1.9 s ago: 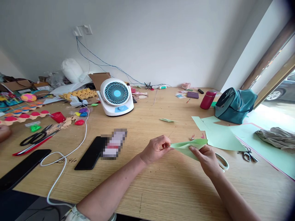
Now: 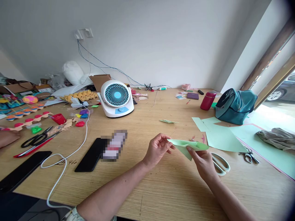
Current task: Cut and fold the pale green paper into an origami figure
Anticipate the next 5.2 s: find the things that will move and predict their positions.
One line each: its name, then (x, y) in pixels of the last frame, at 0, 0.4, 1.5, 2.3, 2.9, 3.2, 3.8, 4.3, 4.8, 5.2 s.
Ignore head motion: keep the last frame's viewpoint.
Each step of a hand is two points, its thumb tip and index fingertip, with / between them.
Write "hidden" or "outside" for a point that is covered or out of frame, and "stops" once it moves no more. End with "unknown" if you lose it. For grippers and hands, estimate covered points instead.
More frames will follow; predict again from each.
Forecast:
pale green folded origami paper: (187, 147) (188, 147) (191, 149) (192, 149) (192, 149) (193, 149) (193, 149) (193, 149) (188, 147) (179, 169)
left hand: (174, 143)/(170, 140) (174, 144)/(170, 143) (173, 147)/(172, 147) (175, 145)/(175, 143) (175, 149)/(176, 144) (175, 149)/(174, 146) (173, 148)/(174, 149) (174, 146)/(173, 148) (171, 144)/(172, 143) (171, 151)/(178, 149)
right hand: (187, 147)/(185, 149) (187, 147)/(185, 147) (187, 149)/(185, 147) (188, 149)/(188, 148) (189, 149)/(188, 149) (188, 149)/(188, 149) (188, 150)/(187, 150) (188, 149)/(187, 149) (190, 146)/(194, 134) (177, 160)/(176, 156)

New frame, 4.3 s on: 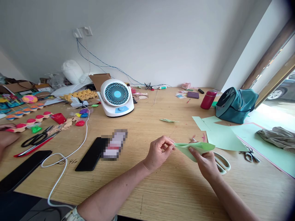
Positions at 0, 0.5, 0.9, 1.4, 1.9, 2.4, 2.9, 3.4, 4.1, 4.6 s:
pale green folded origami paper: (193, 149) (188, 147) (180, 169) (182, 170) (181, 169) (181, 169) (181, 164) (180, 164) (179, 167) (177, 167)
left hand: (174, 146)/(173, 148) (171, 143)/(172, 142) (171, 150)/(178, 148) (180, 150)/(181, 152) (180, 151)/(179, 152) (180, 150)/(179, 153) (180, 149)/(178, 150) (180, 147)/(177, 148) (180, 147)/(176, 149) (177, 148)/(173, 151)
right hand: (189, 148)/(187, 148) (191, 145)/(195, 133) (177, 159)/(176, 155) (179, 156)/(180, 162) (179, 156)/(179, 161) (180, 156)/(182, 162) (182, 154)/(181, 155) (182, 153)/(177, 149) (182, 154)/(176, 149) (177, 154)/(176, 156)

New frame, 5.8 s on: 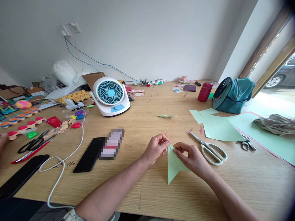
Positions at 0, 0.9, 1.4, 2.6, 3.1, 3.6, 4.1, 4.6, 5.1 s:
pale green folded origami paper: (175, 163) (178, 166) (182, 175) (181, 173) (182, 174) (182, 174) (184, 176) stops
left hand: (172, 142)/(168, 145) (171, 148)/(169, 151) (167, 162)/(168, 163) (167, 160)/(164, 162) (165, 159)/(164, 162) (164, 159)/(164, 160) (163, 176)/(172, 166) (164, 179)/(173, 167) (168, 181)/(173, 165)
right hand: (174, 150)/(173, 155) (180, 156)/(183, 160) (179, 164)/(182, 169) (176, 162)/(183, 168) (177, 162)/(184, 167) stops

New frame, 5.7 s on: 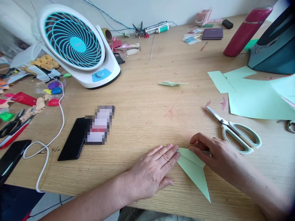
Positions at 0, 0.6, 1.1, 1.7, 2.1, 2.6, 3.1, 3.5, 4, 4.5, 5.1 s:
pale green folded origami paper: (194, 166) (195, 165) (192, 167) (187, 166) (188, 166) (188, 167) (189, 168) (187, 166) (186, 166) (184, 165) (180, 170)
left hand: (174, 183)/(180, 156) (173, 186)/(183, 159) (183, 210)/(183, 160) (193, 179)/(184, 152) stops
right hand: (192, 146)/(193, 148) (212, 157)/(209, 151) (209, 160)/(210, 165) (202, 171)/(211, 180) (203, 170)/(212, 181) (204, 170)/(213, 180) (211, 195)/(191, 179) (200, 190)/(185, 180) (197, 185)/(186, 178) (195, 181)/(183, 171) (187, 169)/(180, 163)

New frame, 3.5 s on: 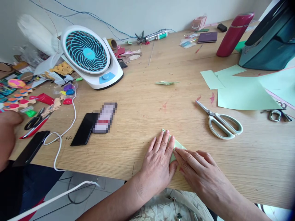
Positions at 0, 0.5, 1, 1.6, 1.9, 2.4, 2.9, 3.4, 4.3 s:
pale green folded origami paper: (175, 150) (174, 150) (173, 149) (170, 153) (168, 153) (170, 153) (175, 152) (178, 153) (173, 148)
left hand: (177, 160)/(175, 138) (178, 160)/(174, 137) (175, 160)/(172, 138) (174, 160)/(171, 137) (173, 160)/(169, 133) (173, 161)/(170, 136) (174, 160)/(176, 143) (176, 170)/(182, 151) (159, 160)/(175, 154)
right hand: (185, 169)/(174, 162) (183, 164)/(174, 160) (181, 161)/(171, 153) (175, 152)/(170, 148) (171, 147)/(167, 144) (180, 161)/(171, 151) (186, 171)/(176, 162) (194, 180)/(180, 168) (181, 172)/(167, 159)

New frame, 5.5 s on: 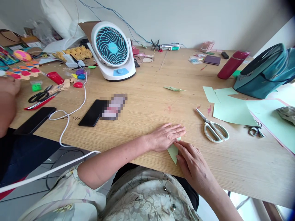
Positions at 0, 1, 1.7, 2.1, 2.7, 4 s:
right hand: (179, 156)/(173, 143) (179, 200)/(172, 177) (171, 179)/(169, 155) (180, 173)/(172, 161) (167, 172)/(168, 150) (167, 173)/(169, 154)

